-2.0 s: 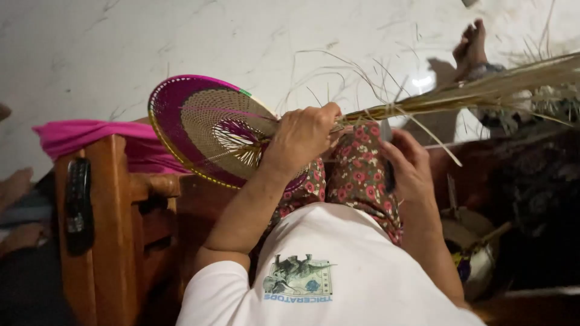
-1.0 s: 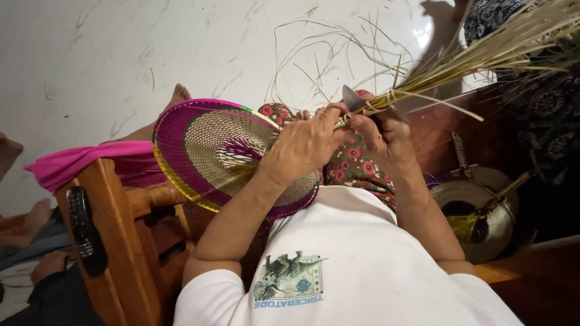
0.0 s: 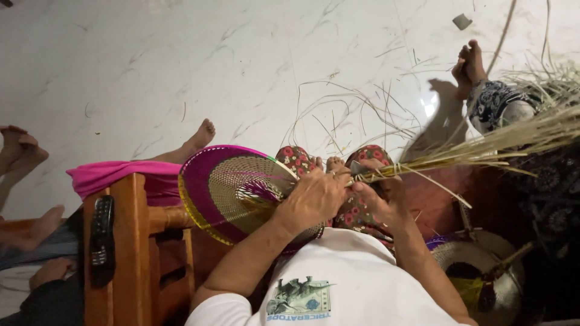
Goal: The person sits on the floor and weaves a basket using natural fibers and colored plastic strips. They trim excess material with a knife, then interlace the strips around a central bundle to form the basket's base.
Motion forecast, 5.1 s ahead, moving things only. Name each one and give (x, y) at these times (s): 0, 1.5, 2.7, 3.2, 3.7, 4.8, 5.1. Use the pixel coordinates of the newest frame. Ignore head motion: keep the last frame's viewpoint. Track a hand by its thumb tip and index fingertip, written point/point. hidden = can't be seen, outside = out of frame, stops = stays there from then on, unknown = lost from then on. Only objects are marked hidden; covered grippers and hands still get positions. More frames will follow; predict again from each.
knife with black handle: (364, 175) (364, 174) (361, 171) (361, 174) (363, 176) (361, 196) (362, 199)
tied bundle of straw fibers: (467, 152) (477, 154) (474, 148) (470, 154) (447, 151) (439, 202) (438, 209)
left hand: (345, 192)/(348, 180) (349, 192)/(351, 180) (350, 189)/(352, 173) (347, 191)/(349, 180) (355, 193)/(348, 180) (352, 213)/(354, 197) (354, 214)/(356, 198)
right hand: (353, 186)/(356, 170) (356, 184)/(359, 169) (360, 178)/(363, 197) (358, 181)/(359, 167) (365, 179)/(375, 202) (360, 193)/(358, 190) (359, 194)/(355, 193)

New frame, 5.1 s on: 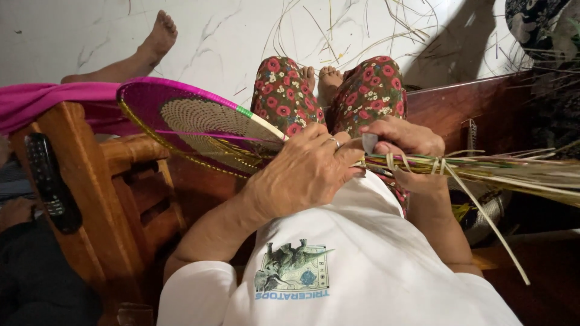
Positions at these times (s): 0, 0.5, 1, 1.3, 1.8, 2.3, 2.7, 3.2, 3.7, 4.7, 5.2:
round magenta and straw woven fan: (217, 133) (216, 134) (217, 133) (216, 132) (210, 140) (216, 135) (216, 135) (216, 126) (209, 116) (213, 117) (215, 115)
knife with black handle: (373, 146) (373, 150) (370, 149) (370, 149) (364, 148) (366, 145) (360, 142) (362, 139) (357, 133) (369, 137) (370, 127)
tied bundle of straw fibers: (480, 169) (478, 176) (478, 175) (476, 176) (456, 78) (463, 89) (465, 94) (466, 105) (449, 65) (444, 61) (457, 68)
left hand: (362, 169)/(367, 145) (363, 176)/(362, 156) (362, 174)/(358, 161) (362, 175)/(356, 160) (357, 163)/(348, 149) (350, 152)/(341, 138) (349, 154)/(340, 143) (350, 157)/(340, 143) (344, 141)/(335, 127) (356, 134)/(340, 129) (355, 138)/(346, 128)
right hand: (371, 141)/(365, 137) (374, 144)/(364, 141) (371, 148)/(360, 135) (366, 182)/(361, 134) (382, 140)/(374, 155) (363, 136)/(354, 144) (357, 148)/(363, 138) (354, 144)/(354, 120) (349, 131)/(352, 148) (361, 127)/(361, 128) (366, 122)/(365, 126)

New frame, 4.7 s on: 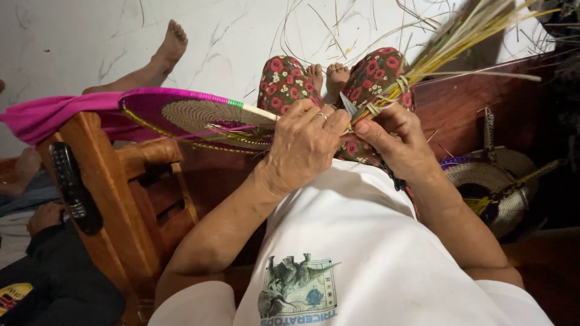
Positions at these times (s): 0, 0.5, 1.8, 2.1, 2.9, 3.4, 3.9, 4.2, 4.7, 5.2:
round magenta and straw woven fan: (210, 121) (212, 120) (220, 115) (218, 111) (205, 114) (213, 120) (202, 115) (202, 112) (196, 109) (194, 110)
knife with black handle: (367, 134) (369, 124) (369, 122) (372, 122) (364, 130) (360, 122) (365, 127) (365, 127) (360, 129) (361, 133)
tied bundle of straw fibers: (440, 53) (454, 58) (463, 64) (467, 68) (413, 43) (437, 53) (431, 51) (411, 47) (408, 46) (392, 46)
left hand: (353, 132)/(337, 128) (353, 136)/(342, 126) (359, 141)/(345, 134) (362, 138)/(345, 133) (352, 118)/(344, 112) (352, 130)/(337, 131) (356, 124)/(342, 120) (351, 121)/(343, 112) (351, 126)/(339, 124) (341, 120)/(333, 120)
right hand: (358, 125)/(359, 125) (364, 119)/(364, 123) (362, 123)/(364, 111) (376, 117)/(369, 104) (360, 102)/(349, 105) (370, 112)/(364, 124) (365, 110)/(359, 100) (366, 107)/(359, 96) (368, 108)/(359, 104) (359, 109)/(350, 112)

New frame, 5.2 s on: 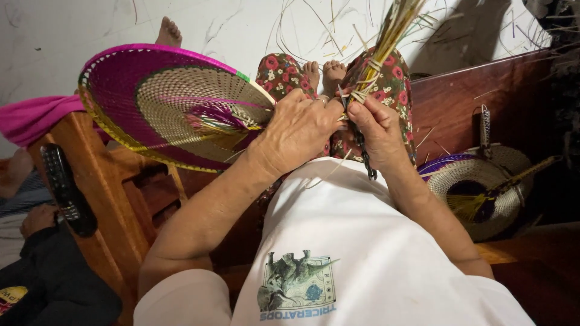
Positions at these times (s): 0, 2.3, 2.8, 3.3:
round magenta and straw woven fan: (188, 110) (175, 60) (272, 49) (353, 118)
knife with black handle: (357, 132) (445, 178) (424, 251) hidden
tied bundle of straw fibers: (388, 43) (471, 113) (424, 157) (467, 136)
left hand: (338, 119)/(329, 119) (96, 103)/(93, 84) (166, 37)/(167, 17) (219, 63)/(219, 50)
right hand: (356, 108)/(347, 111) (447, 169)/(444, 175) (404, 218)/(405, 228) (446, 213)/(443, 217)

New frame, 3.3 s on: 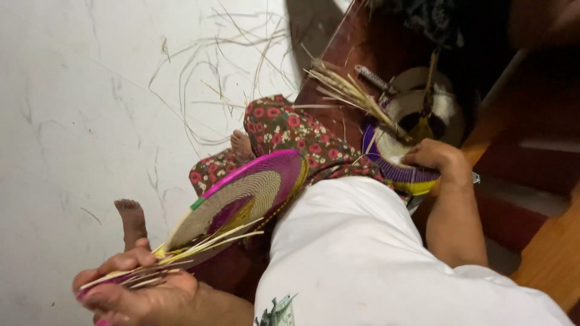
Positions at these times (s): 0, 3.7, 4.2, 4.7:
round magenta and straw woven fan: (231, 206) (245, 209) (240, 206) (202, 228)
left hand: (82, 302)/(93, 273) (206, 286)/(208, 268) (202, 285)/(209, 262) (194, 272)/(205, 246)
right hand: (400, 161)/(403, 163) (525, 309)/outside unknown

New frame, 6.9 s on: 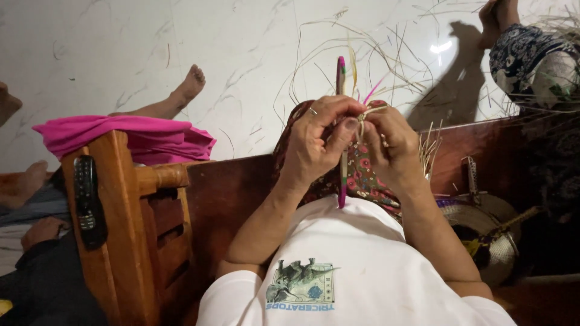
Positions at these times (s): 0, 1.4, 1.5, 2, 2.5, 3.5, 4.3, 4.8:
round magenta and straw woven fan: (343, 131) (351, 123) (352, 124) (357, 127) (358, 122) (353, 130) (353, 131) (349, 132)
left hand: (359, 122)/(363, 107) (368, 104)/(371, 98) (365, 99)/(364, 96) (367, 101)/(355, 94) (362, 115)/(366, 110) (358, 115)/(360, 113) (357, 115)/(360, 109) (350, 114)/(351, 114)
right hand: (363, 123)/(363, 128) (351, 135)/(353, 136) (355, 143)/(359, 148) (369, 118)/(373, 116) (370, 134)/(364, 130) (358, 131)/(354, 136) (382, 119)/(382, 109) (358, 120)/(363, 116)

